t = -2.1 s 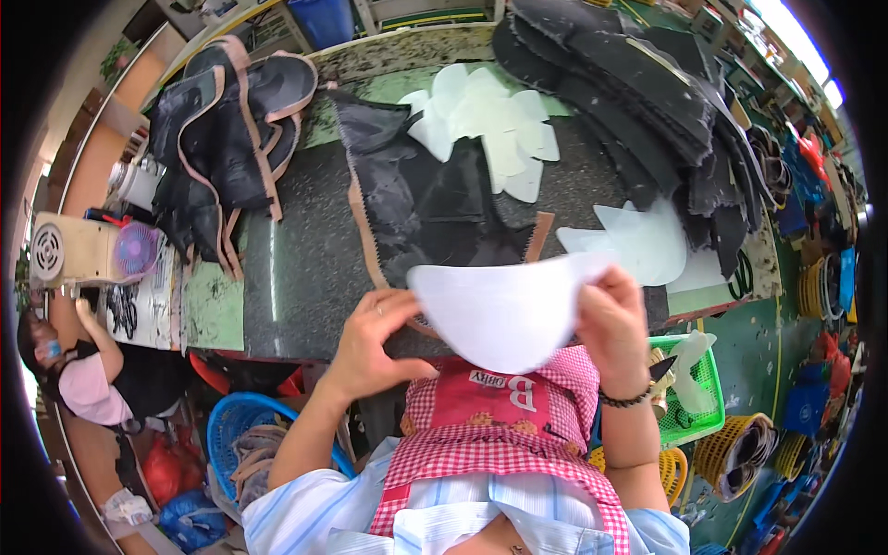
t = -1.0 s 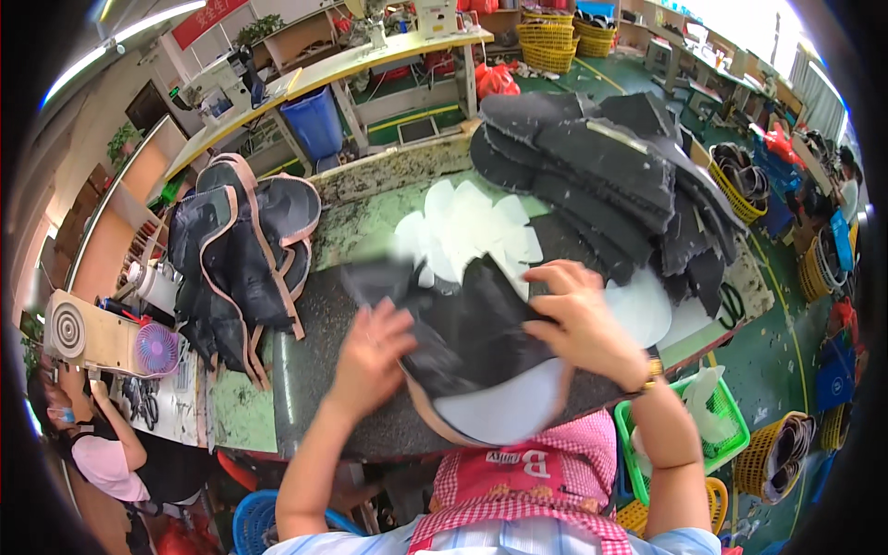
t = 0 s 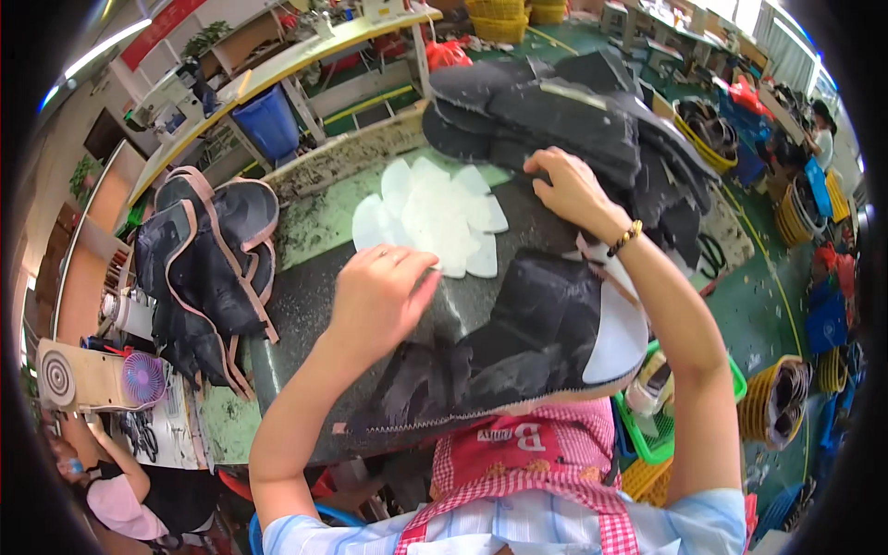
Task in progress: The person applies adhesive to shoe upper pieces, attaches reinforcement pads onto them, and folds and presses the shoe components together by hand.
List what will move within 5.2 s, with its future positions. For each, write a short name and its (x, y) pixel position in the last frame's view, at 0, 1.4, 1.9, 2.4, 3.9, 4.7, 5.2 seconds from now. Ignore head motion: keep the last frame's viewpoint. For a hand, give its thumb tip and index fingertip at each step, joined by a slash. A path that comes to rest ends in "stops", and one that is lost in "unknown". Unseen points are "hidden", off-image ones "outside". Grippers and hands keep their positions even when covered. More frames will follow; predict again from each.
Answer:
black leather shoe upper with tan trim: (506, 354) (506, 354) (506, 354) (506, 354) (466, 361) (432, 338) (439, 336)
white notched heel reinforcement pad: hidden (376, 200) (470, 355) (446, 388) hidden hidden hidden
left hand: (436, 281)/(432, 264) (315, 221)/(321, 210) (411, 424)/(413, 379) (419, 398)/(418, 402) (420, 430)/(414, 364) (416, 368)/(446, 333) (532, 387)/(512, 354)
right hand: (542, 184)/(533, 170) (468, 187)/(442, 216) (541, 369)/(505, 353) (477, 418)/(459, 390) (432, 241)/(410, 208) (489, 370)/(491, 298) (564, 392)/(529, 304)

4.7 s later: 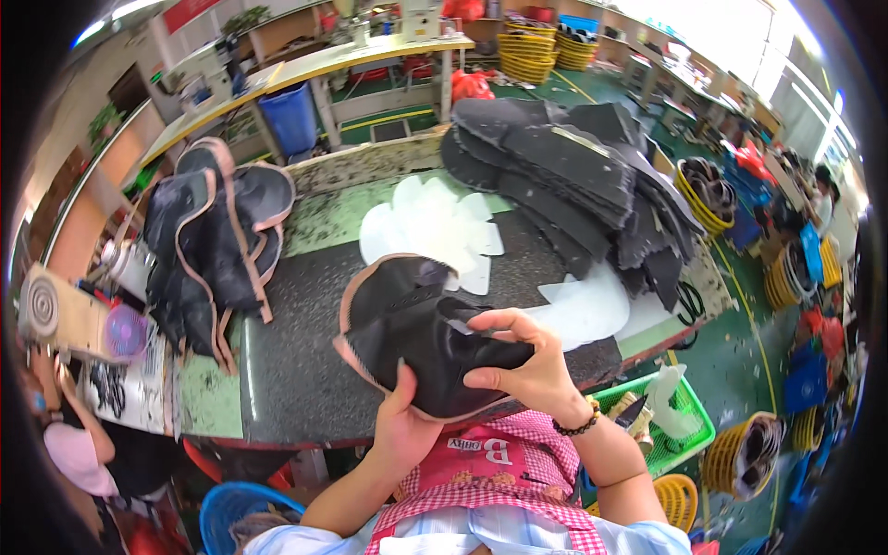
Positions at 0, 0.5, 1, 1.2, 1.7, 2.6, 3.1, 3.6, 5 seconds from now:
black leather shoe upper with tan trim: (423, 340) (432, 339) (415, 352) (425, 358) (436, 384) (376, 369) (376, 374) (373, 366) (429, 370)
left hand: (406, 362)/(437, 337) (510, 396)/(495, 364) (483, 395)/(463, 387) (474, 389)/(457, 380) (474, 362)/(455, 356) (492, 375)/(485, 363) (495, 371)/(482, 360) (485, 369)/(481, 361) (571, 182)/(575, 162)
right hand: (474, 373)/(484, 309) (539, 405)/(518, 319) (579, 205)/(591, 172) (573, 191)/(586, 160) (569, 219)/(575, 207) (510, 356)/(499, 343) (512, 353)/(503, 344) (492, 380)/(498, 357) (601, 224)/(601, 216)

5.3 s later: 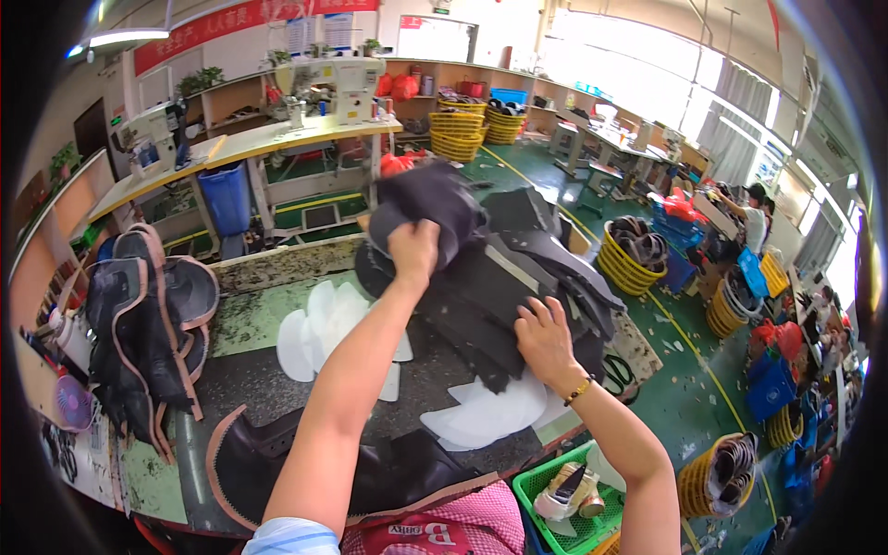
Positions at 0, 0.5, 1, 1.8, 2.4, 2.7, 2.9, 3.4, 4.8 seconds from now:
black leather shoe upper with tan trim: (368, 469) (368, 469) (305, 541) (311, 454) (341, 443) (345, 457) (375, 483) (382, 511) (419, 536)
grey and purple fur lining: (430, 215) (122, 260) (250, 408) (377, 402) (400, 393) (401, 401) (401, 433) (406, 475) (448, 496)
left hand: (422, 229)/(423, 228) (104, 256)/(110, 248) (350, 439)/(342, 419) (329, 422)/(299, 397) (380, 418)/(362, 399) (380, 447)/(357, 425) (371, 481)/(342, 456) (367, 517)/(332, 501) (408, 531)/(387, 503)
right hand: (525, 334)/(525, 326) (448, 405)/(444, 373) outside (415, 421)/(415, 423) (416, 408)/(426, 419) (424, 425)/(435, 420) (424, 456)/(436, 449) (426, 491)/(449, 483) (518, 496)/(503, 484)

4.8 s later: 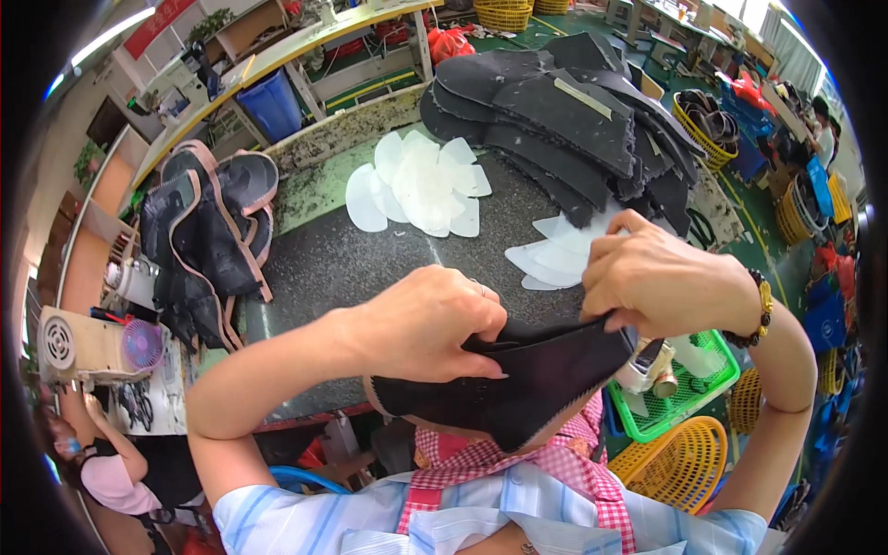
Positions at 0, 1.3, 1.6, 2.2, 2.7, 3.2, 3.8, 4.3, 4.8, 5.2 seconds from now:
black leather shoe upper with tan trim: (499, 388) (489, 384) (484, 373) (492, 374) (486, 381) (469, 397) (396, 303) (468, 287) (432, 357) (410, 265)
grey and purple fur lining: (534, 330) (519, 296) (486, 225) (485, 232) (469, 249) (505, 274) (435, 221) (386, 186) (421, 275) (419, 295)
left hand: (488, 380)/(465, 343) (511, 362)/(468, 333) (501, 336)/(467, 294) (476, 309)/(470, 295) (493, 333)/(467, 266) (460, 356)/(445, 330) (334, 247)/(318, 210) (442, 278)/(426, 236) (290, 257)/(315, 205) (291, 301)/(334, 311)
right hand: (609, 337)/(594, 321) (526, 347)/(534, 326) (526, 334)/(533, 304) (537, 347)/(550, 312) (504, 340)/(554, 323) (516, 382)/(579, 346) (447, 299)/(506, 295) (469, 250)/(502, 226) (610, 206)/(599, 170) (381, 371)/(354, 314)

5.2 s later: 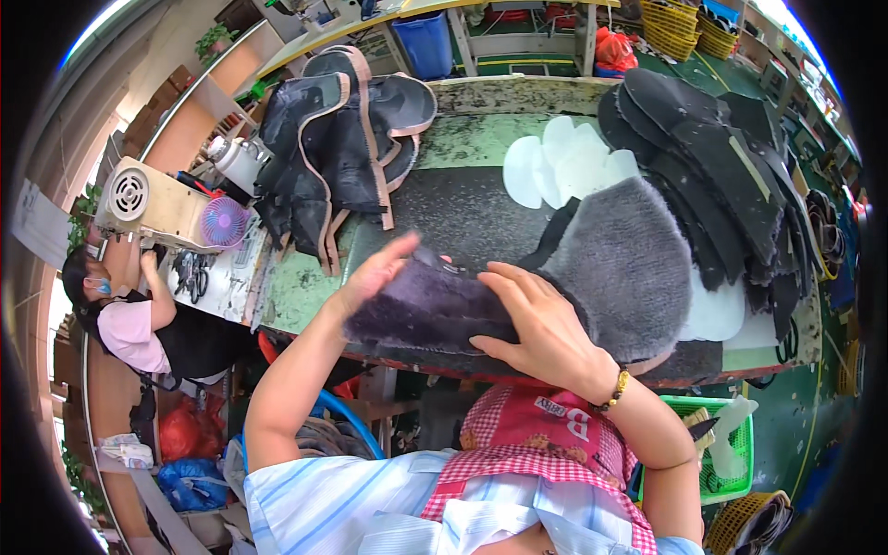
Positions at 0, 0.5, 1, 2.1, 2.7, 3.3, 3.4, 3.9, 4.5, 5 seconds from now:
black leather shoe upper with tan trim: (548, 250) (520, 274) (505, 269) (552, 281) (555, 301) (540, 392) (558, 353) (607, 273) (594, 279) (604, 275)
grey and purple fur lining: (555, 284) (539, 287) (536, 309) (521, 356) (524, 365) (532, 414) (540, 378) (569, 318) (570, 321) (579, 320)
left hand: (415, 236)/(454, 263) (434, 289)/(448, 291) (406, 290)/(412, 239) (492, 323)/(495, 301) (486, 345)/(529, 322) (504, 387)/(543, 367) (522, 328)/(557, 308) (569, 265)/(611, 246) (542, 257)/(569, 264) (563, 253)/(590, 254)
right hand: (487, 345)/(488, 278) (476, 338)/(472, 334) (659, 293)/(686, 217) (571, 342)/(583, 347) (585, 332)/(593, 308) (600, 425)/(597, 372) (602, 391)/(609, 331) (603, 309)/(618, 263) (611, 311)/(643, 261) (600, 319)/(615, 265)

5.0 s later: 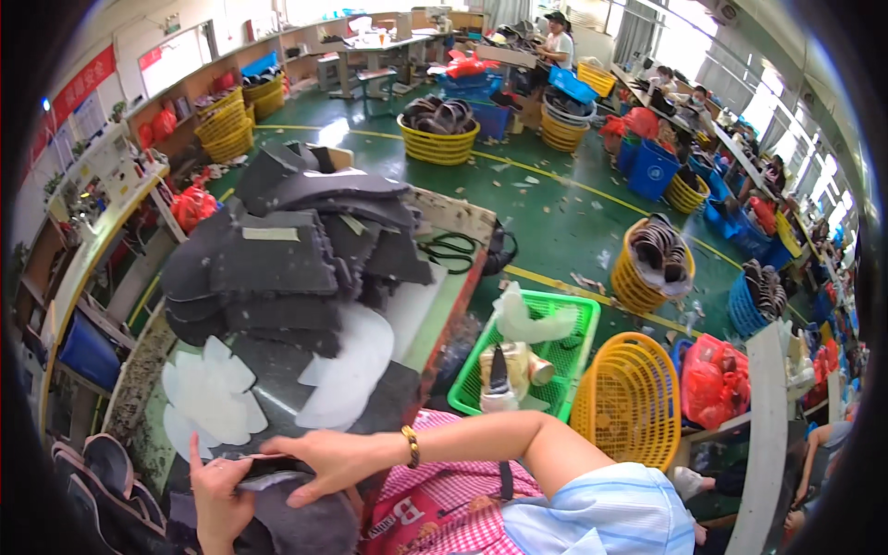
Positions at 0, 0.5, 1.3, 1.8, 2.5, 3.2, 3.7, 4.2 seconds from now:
black leather shoe upper with tan trim: (271, 469) (253, 477) (227, 457) (297, 523) outside (309, 543) (240, 474) (236, 472)
grey and purple fur lining: (291, 513) (294, 522) (269, 492) (252, 508) outside (242, 479) (279, 490) (285, 495)
left hand: (244, 485)/(253, 466) (265, 484)/(240, 449) (325, 548)/(274, 503) (247, 538)/(222, 507) outside outside (317, 537)/(311, 518) (324, 546)/(282, 511)
right hand: (297, 499)/(267, 455) (300, 467)/(288, 459) (377, 519)/(312, 494) (358, 461)/(304, 472) (343, 550)/(332, 518) (326, 525)/(317, 513) (391, 524)/(335, 493) (339, 455)/(311, 409)

